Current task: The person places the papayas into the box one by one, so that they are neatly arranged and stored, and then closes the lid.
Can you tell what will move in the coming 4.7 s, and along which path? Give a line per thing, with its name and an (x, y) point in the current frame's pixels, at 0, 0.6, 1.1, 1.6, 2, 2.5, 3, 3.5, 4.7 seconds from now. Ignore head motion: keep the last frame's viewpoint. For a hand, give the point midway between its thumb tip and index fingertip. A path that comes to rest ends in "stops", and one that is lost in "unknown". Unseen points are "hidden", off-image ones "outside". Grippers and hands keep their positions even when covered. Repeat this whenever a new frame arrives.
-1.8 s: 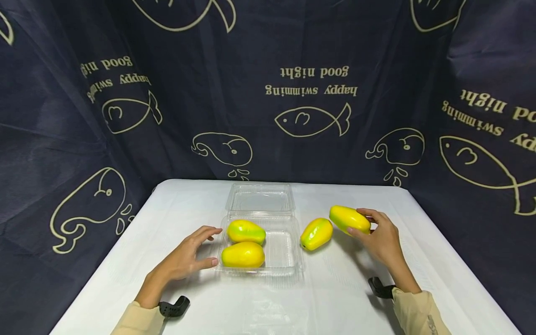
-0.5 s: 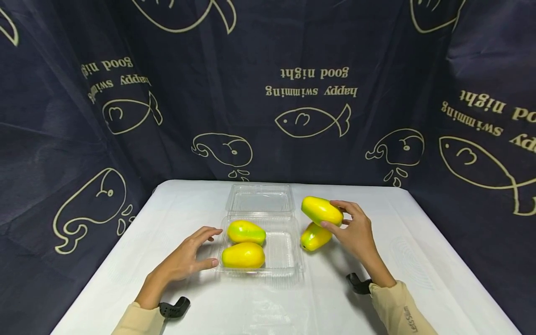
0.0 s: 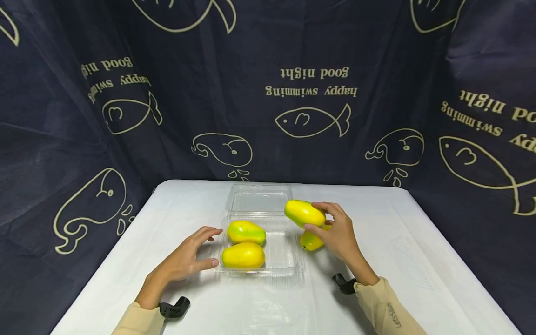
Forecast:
yellow-green papaya: (305, 214) (291, 220) (282, 222) (278, 224) (275, 226) stops
right hand: (310, 216) (296, 222) (286, 224) unknown

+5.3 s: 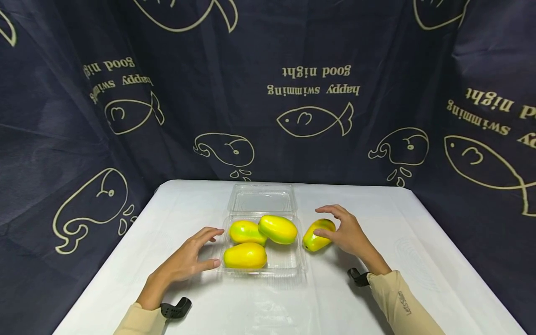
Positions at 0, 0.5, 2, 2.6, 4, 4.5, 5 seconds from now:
yellow-green papaya: (318, 235) (318, 235) (320, 235) (324, 227) (309, 221) (298, 228) (288, 236)
right hand: (317, 223) (318, 229) (319, 234) (325, 226) (310, 219) (298, 225) (287, 232)

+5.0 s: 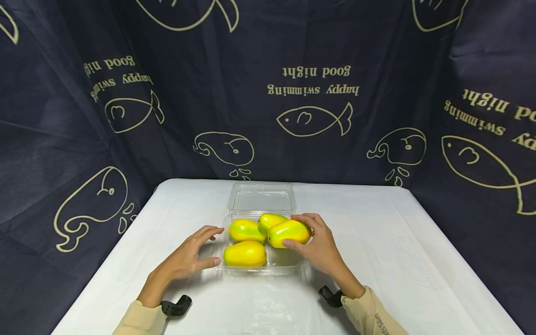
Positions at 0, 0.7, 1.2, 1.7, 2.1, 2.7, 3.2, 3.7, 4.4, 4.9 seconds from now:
yellow-green papaya: (289, 234) (280, 243) (277, 246) (278, 247) stops
right hand: (287, 231) (278, 241) (276, 245) (278, 247) (278, 249) (278, 250) (278, 250) (284, 239) (297, 218) (301, 217)

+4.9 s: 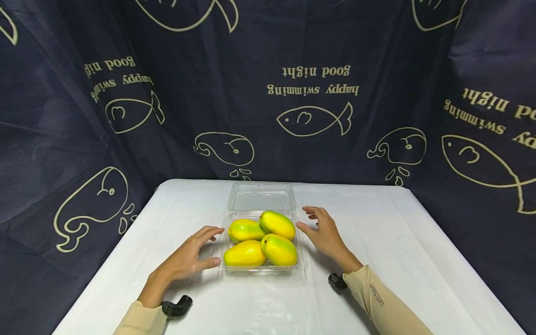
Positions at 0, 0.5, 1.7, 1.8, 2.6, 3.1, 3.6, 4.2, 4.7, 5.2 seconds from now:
clear plastic box lid: (261, 198) (261, 198) (262, 199) (262, 198) (262, 193) (262, 188) stops

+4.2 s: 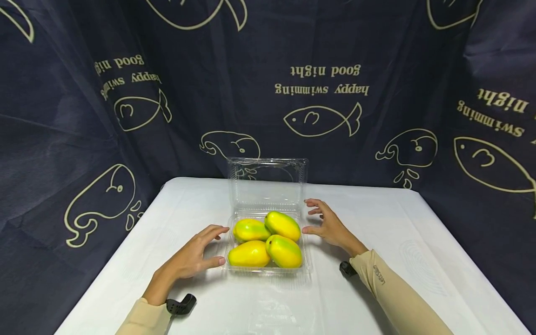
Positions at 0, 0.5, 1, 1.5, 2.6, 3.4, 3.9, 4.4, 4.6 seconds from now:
clear plastic box lid: (268, 183) (267, 186) (268, 186) (268, 189) (266, 196) (265, 204) (266, 207) (266, 211) (266, 214)
left hand: (227, 246) (227, 245) (228, 245) (228, 245) (223, 238) (219, 227) (217, 225) (218, 227) (219, 229)
right hand: (304, 217) (304, 215) (307, 208) (308, 203) (312, 215) (314, 230) (315, 233) (315, 237) (316, 241)

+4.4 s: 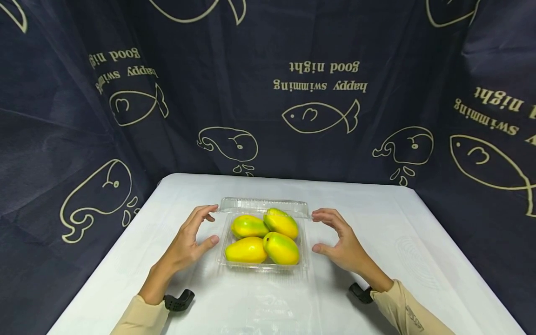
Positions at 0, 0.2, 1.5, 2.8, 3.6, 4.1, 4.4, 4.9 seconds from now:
clear plastic box lid: (264, 207) (264, 210) (263, 223) (263, 230) stops
left hand: (216, 223) (217, 225) (218, 245) (219, 258) (221, 263) stops
right hand: (313, 234) (313, 238) (312, 261) (308, 269) (306, 272) (306, 272) (306, 270) (306, 268)

